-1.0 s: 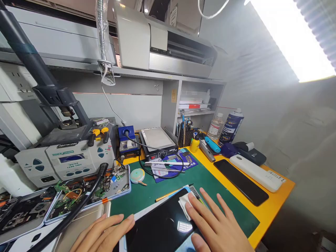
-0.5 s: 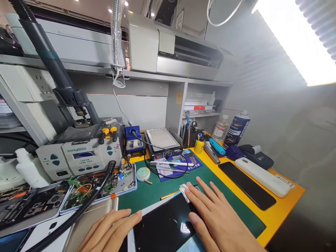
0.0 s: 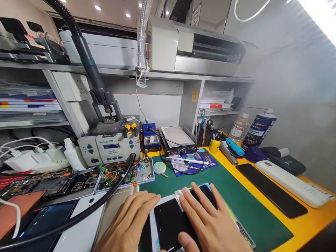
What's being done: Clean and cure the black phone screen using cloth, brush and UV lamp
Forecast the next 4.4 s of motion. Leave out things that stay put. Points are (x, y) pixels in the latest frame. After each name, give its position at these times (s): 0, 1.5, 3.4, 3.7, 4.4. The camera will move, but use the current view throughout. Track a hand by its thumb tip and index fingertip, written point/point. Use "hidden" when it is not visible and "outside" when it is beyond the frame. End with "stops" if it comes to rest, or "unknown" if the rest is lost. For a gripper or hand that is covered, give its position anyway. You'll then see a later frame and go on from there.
small white cleaning cloth: (180, 198) (192, 198) hidden (197, 219) (218, 207)
black-screen smartphone: (173, 221) hidden (188, 208) (188, 211) (187, 218)
right hand: (177, 230)/(177, 198) (195, 224)/(190, 197) unknown

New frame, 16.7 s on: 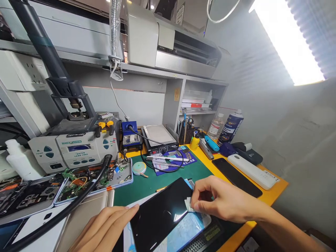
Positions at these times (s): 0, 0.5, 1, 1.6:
small white cleaning cloth: (190, 204) (181, 178) (168, 183) hidden
black-screen smartphone: hidden hidden (159, 219) (149, 230)
right hand: (196, 207)/(196, 213) (182, 181)/(183, 186) (173, 186)/(174, 191) (144, 214)/(144, 221)

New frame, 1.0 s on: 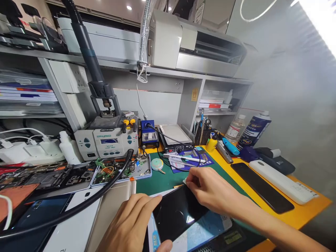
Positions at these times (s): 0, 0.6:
black-screen smartphone: (178, 213) (169, 222)
left hand: (161, 235)/(162, 200) (154, 233)/(155, 190)
right hand: (191, 184)/(192, 189) (164, 206)/(166, 212)

